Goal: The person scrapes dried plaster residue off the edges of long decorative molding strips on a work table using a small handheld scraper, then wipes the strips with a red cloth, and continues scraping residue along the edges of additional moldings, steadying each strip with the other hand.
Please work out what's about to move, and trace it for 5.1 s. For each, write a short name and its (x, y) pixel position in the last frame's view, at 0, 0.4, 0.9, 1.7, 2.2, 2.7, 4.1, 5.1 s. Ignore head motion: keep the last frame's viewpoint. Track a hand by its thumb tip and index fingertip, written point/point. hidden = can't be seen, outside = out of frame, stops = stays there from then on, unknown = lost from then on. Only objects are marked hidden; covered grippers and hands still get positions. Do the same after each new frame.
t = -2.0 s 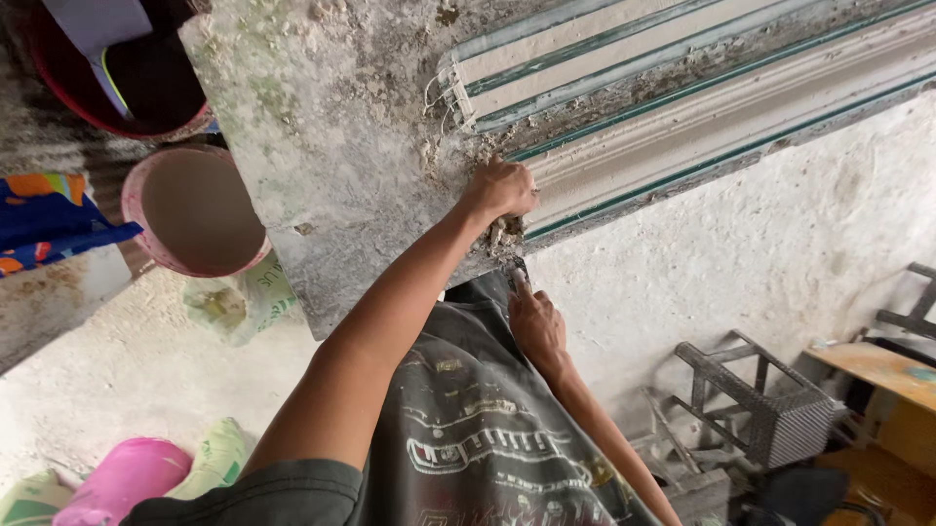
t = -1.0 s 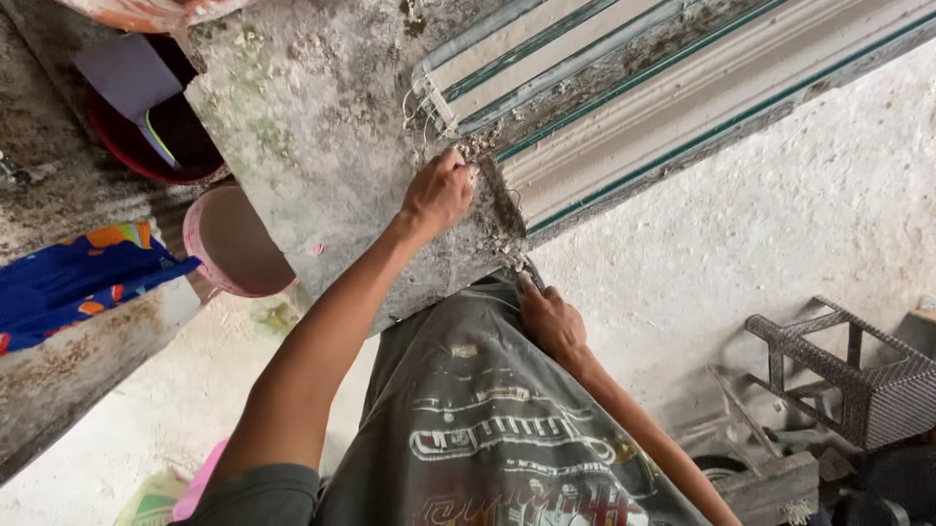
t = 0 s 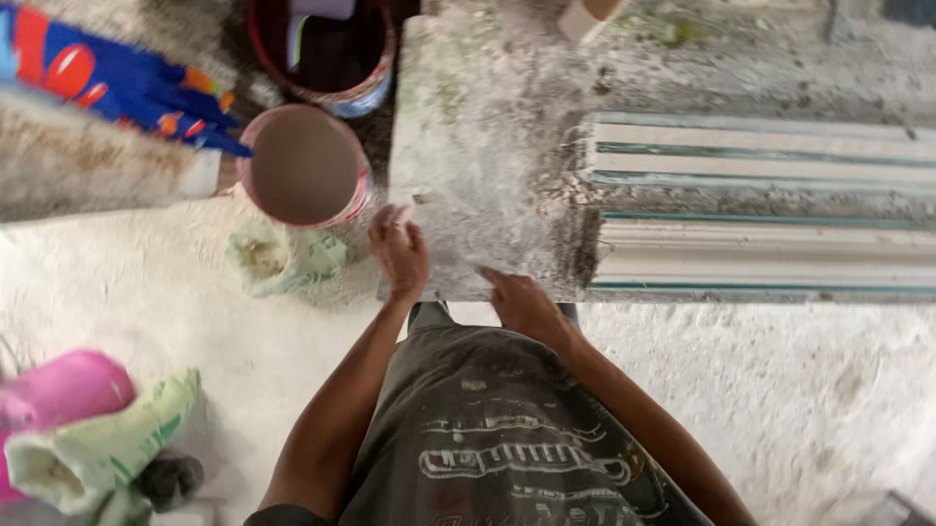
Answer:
small handheld scraper: (488, 275) (421, 244) (414, 207) (428, 237) (539, 227) (600, 215) (584, 161) (567, 144)
left hand: (413, 221)/(407, 203) (380, 233)/(380, 242) (373, 238)/(395, 237) (342, 293)/(357, 303) (370, 266)/(371, 279) (426, 245)/(401, 255) (559, 122)/(539, 118) (522, 142)/(511, 118)
right hand: (496, 289)/(484, 265) (442, 254)/(428, 235) (434, 220)/(418, 206) (455, 248)/(452, 232) (540, 238)/(538, 219) (599, 226)/(597, 203) (597, 189)/(601, 174) (589, 164)/(580, 153)

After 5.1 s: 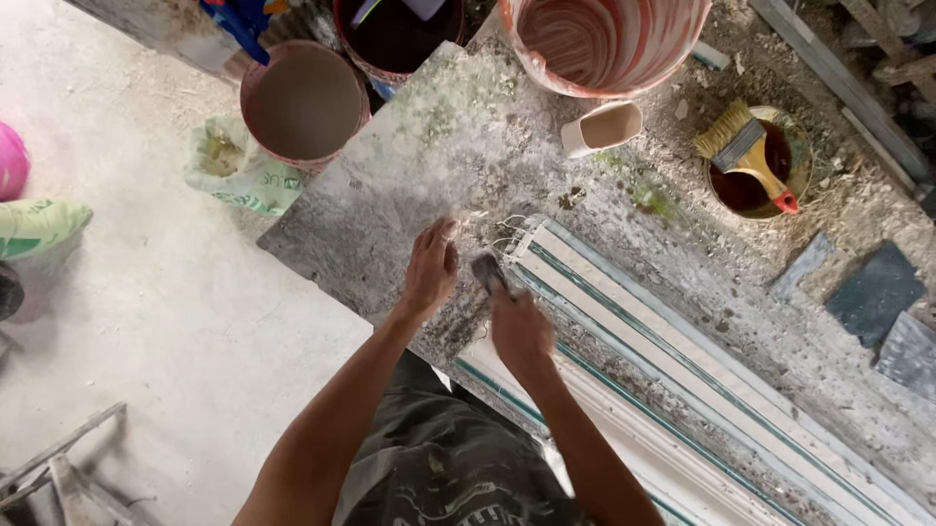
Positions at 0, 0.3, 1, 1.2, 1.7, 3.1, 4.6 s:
small handheld scraper: (490, 273) (497, 278) (458, 319) (463, 243) (495, 262) (476, 260) (489, 315)
left hand: (451, 246)/(453, 220) (452, 248)/(450, 224) (421, 250)/(417, 227) (418, 253)/(417, 231) (430, 247)/(440, 223) (445, 208)/(447, 190) (530, 296)/(521, 284)
right hand: (495, 303)/(498, 288) (505, 316)/(510, 305) (445, 324)/(454, 298) (445, 293)/(453, 281) (476, 274)/(483, 270) (477, 251)/(494, 244) (467, 317)/(490, 303)

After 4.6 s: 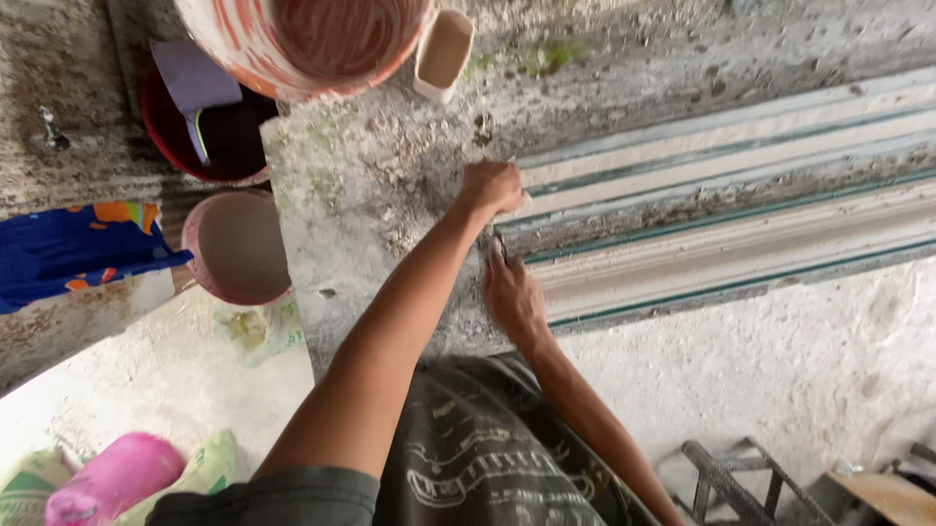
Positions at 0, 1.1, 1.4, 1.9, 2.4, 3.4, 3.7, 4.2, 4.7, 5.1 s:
small handheld scraper: (500, 247) (482, 244) (482, 246) (486, 238) (500, 226) (487, 226) (483, 226) (484, 214) (518, 216) (496, 202)
left hand: (517, 199)/(501, 197) (507, 215)/(493, 201) (513, 215)/(500, 199) (521, 207)/(507, 183) (478, 229)/(463, 242) (515, 216)/(508, 233) (531, 242)/(521, 243) (532, 239)/(527, 235) (478, 233)/(479, 236) (465, 167)/(432, 150)
right hand: (485, 266)/(493, 237) (470, 262)/(482, 235) (470, 269)/(485, 240) (472, 264)/(485, 235) (494, 250)/(499, 222) (487, 263)/(487, 257) (478, 241)/(489, 221) (472, 239)/(484, 213) (516, 237)/(519, 217) (492, 226)/(494, 209)

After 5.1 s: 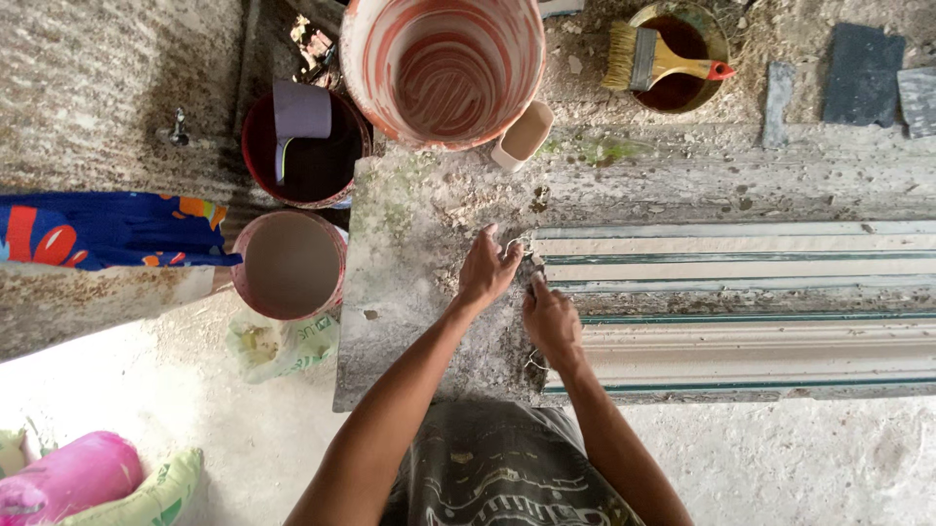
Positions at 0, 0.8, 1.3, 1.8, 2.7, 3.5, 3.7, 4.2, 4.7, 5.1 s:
small handheld scraper: (537, 273) (523, 279) (522, 281) (540, 291) (535, 268) (545, 257) (541, 248) (539, 251) (538, 250) (546, 250)
left hand: (520, 237)/(492, 218) (540, 250)/(541, 247) (535, 251)/(535, 249) (528, 254)/(510, 256) (518, 249)/(512, 251) (532, 278)/(535, 278) (531, 278)/(531, 285) (535, 275)/(534, 273) (535, 273)/(536, 272) (530, 269)/(531, 262)
right hand: (530, 294)/(533, 279) (509, 289)/(514, 277) (507, 286)/(515, 270) (537, 295)/(544, 280) (527, 281)/(536, 265) (546, 268)/(548, 255) (539, 269)/(543, 253) (532, 263)/(538, 254) (532, 262)/(535, 251) (539, 252)/(546, 252)

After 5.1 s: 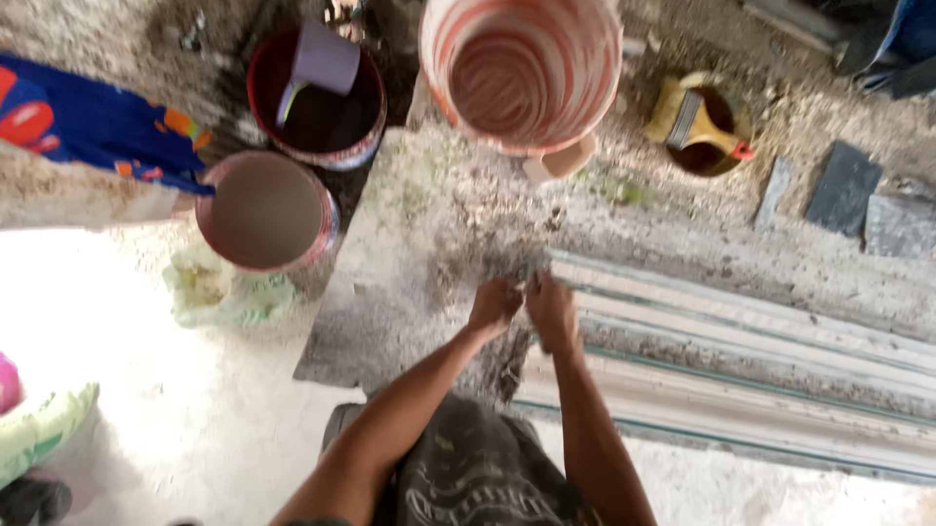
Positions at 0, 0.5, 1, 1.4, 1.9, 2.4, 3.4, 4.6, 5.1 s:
small handheld scraper: (538, 273) (534, 271) (558, 322) (503, 319) (504, 308) (508, 289) (537, 298) (538, 290) (546, 327)
left hand: (521, 287)/(522, 281) (526, 289)/(524, 286) (515, 281)/(511, 280) (554, 274)/(537, 268) (556, 276)/(548, 273) (551, 273)/(552, 261) (514, 299)/(507, 299) (522, 312)/(510, 314) (537, 290)/(534, 294)
right hand: (532, 273)/(537, 274) (530, 266)/(538, 259) (551, 324)/(560, 312) (502, 339)/(511, 320) (494, 316)/(506, 297) (495, 305)/(504, 289) (530, 308)/(535, 295) (532, 295)/(527, 296) (532, 328)/(542, 322)

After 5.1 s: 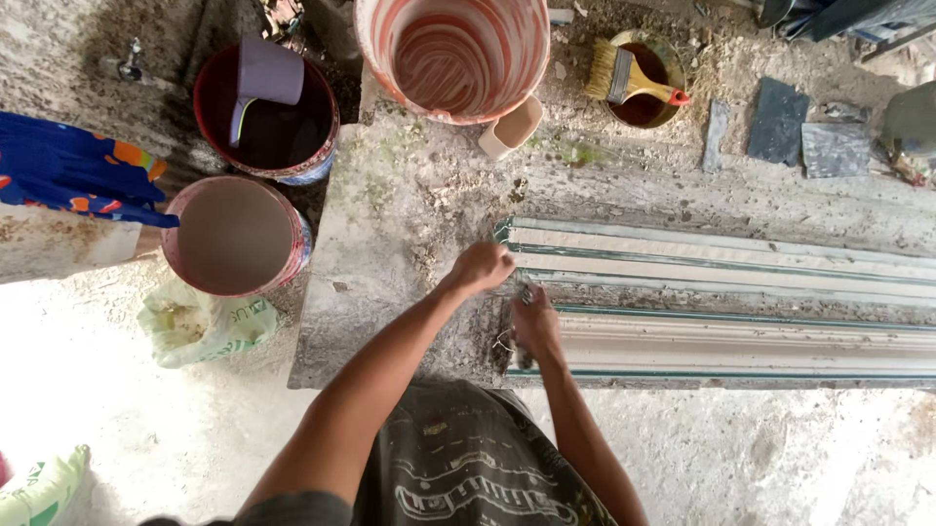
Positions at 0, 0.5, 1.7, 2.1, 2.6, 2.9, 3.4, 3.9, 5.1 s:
small handheld scraper: (526, 294) (503, 296) (352, 344) (336, 341) (345, 325) (333, 370) (516, 411) hidden (798, 323)
left hand: (510, 258)/(509, 263) (520, 255)/(508, 252) (347, 199)/(342, 215) (253, 321)/(276, 336) (281, 315)/(312, 314) (285, 337)/(306, 349) (326, 445)/(317, 438) (551, 429)/(535, 427) (606, 384)/(593, 385)
right hand: (513, 296)/(522, 290) (499, 302)/(506, 282) (371, 366)/(363, 342) (365, 358)/(345, 330) (363, 323)/(361, 315) (345, 375)/(332, 363) (507, 421)/(512, 410) outside (802, 339)/(805, 316)

